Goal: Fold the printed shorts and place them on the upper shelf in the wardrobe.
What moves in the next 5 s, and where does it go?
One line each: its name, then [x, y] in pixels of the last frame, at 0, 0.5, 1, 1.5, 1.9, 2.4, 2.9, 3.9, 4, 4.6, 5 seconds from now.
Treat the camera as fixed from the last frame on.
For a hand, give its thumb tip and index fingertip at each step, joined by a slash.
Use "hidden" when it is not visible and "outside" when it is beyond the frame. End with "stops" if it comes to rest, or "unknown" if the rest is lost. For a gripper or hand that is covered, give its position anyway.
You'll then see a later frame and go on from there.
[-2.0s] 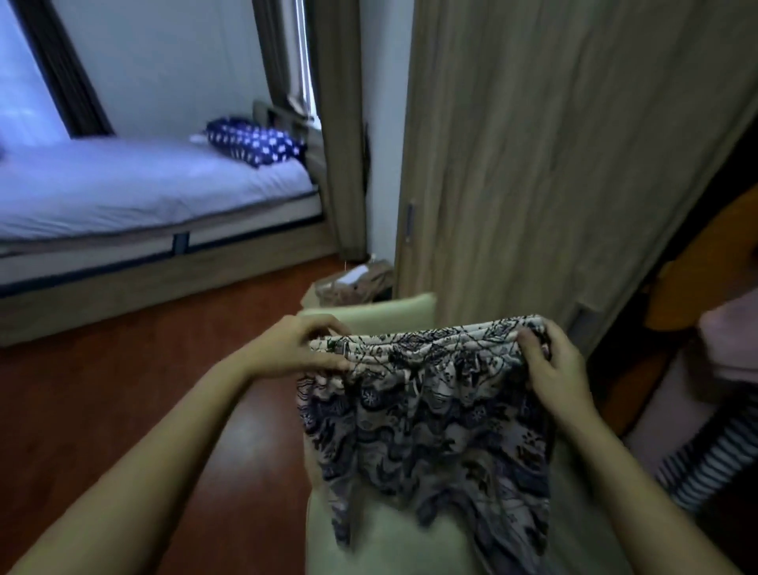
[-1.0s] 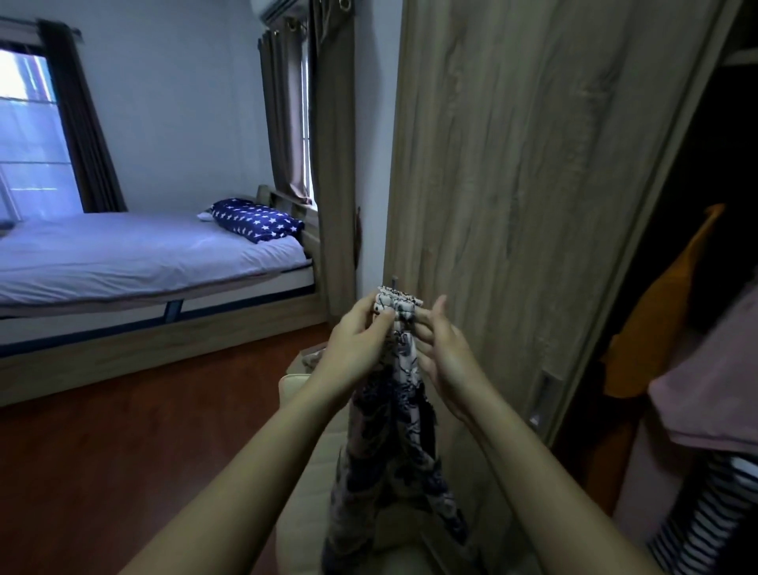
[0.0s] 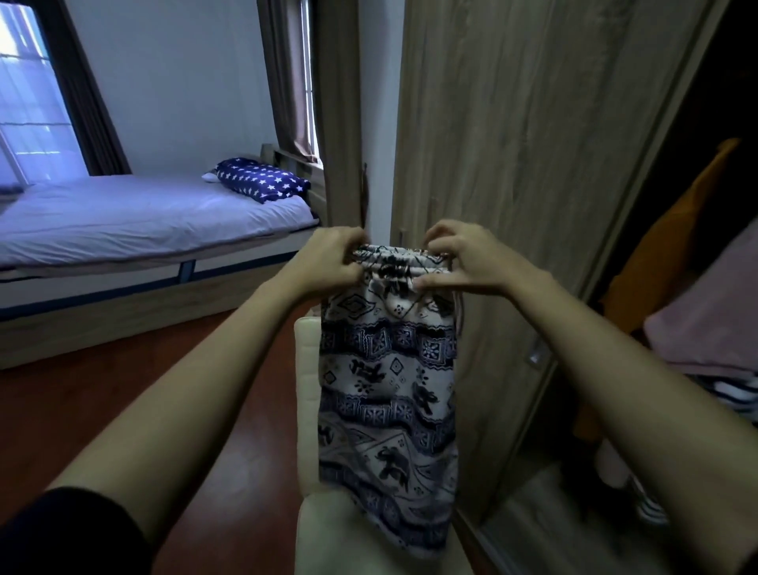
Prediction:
elephant-print shorts: [388, 391] [402, 371] [417, 395] [360, 345] [351, 414] [362, 572] [354, 571] [380, 557] stops
left hand: [360, 266]/[364, 257] [385, 300]/[399, 271] [454, 259]/[420, 258] [307, 210]/[276, 211] [256, 343]/[231, 353] [271, 536]/[252, 555] [274, 535]/[255, 546] [339, 514]/[324, 504] [364, 521]/[352, 508] [389, 562]/[375, 529] [345, 535]/[324, 528]
right hand: [412, 287]/[431, 269] [426, 298]/[445, 257] [448, 346]/[468, 303] [446, 383]/[440, 378] [444, 409]/[455, 416] unknown

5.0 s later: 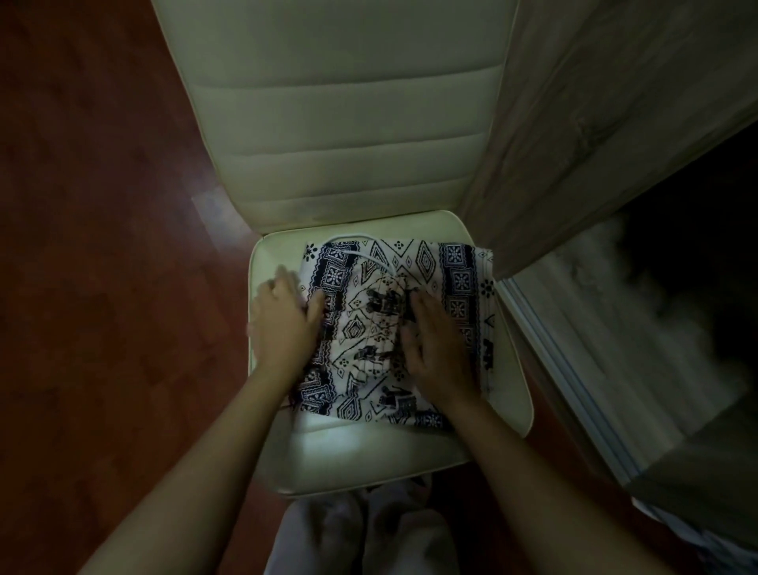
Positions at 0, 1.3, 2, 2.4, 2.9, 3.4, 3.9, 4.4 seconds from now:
left hand: [322, 293]/[289, 281] [359, 400]/[350, 347] [286, 310]/[264, 315] [382, 345]/[358, 309] [337, 355]/[317, 321] [352, 355]/[321, 364] [336, 319]/[313, 312] unknown
right hand: [394, 329]/[405, 292] [460, 315]/[466, 311] [471, 280]/[480, 285] [400, 326]/[401, 290] [424, 329]/[449, 293] [428, 340]/[448, 297] [452, 336]/[474, 292] unknown

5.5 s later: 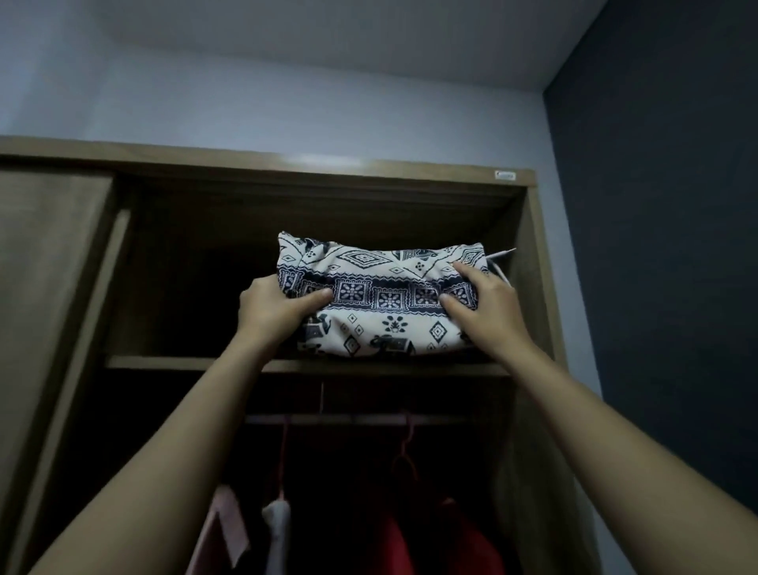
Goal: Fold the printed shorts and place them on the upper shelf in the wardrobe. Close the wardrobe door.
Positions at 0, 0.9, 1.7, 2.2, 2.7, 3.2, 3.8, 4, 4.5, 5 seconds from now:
elephant-print shorts: [381, 296] [400, 321] [339, 328] hidden hidden hidden hidden hidden hidden hidden
wooden sliding wardrobe door: [38, 320] [38, 320] [38, 320] outside outside outside outside outside outside outside
left hand: [332, 292]/[315, 291] [354, 289]/[331, 298] [0, 558]/[5, 501] outside outside outside outside outside outside outside
right hand: [441, 296]/[454, 263] [448, 307]/[467, 289] outside outside unknown

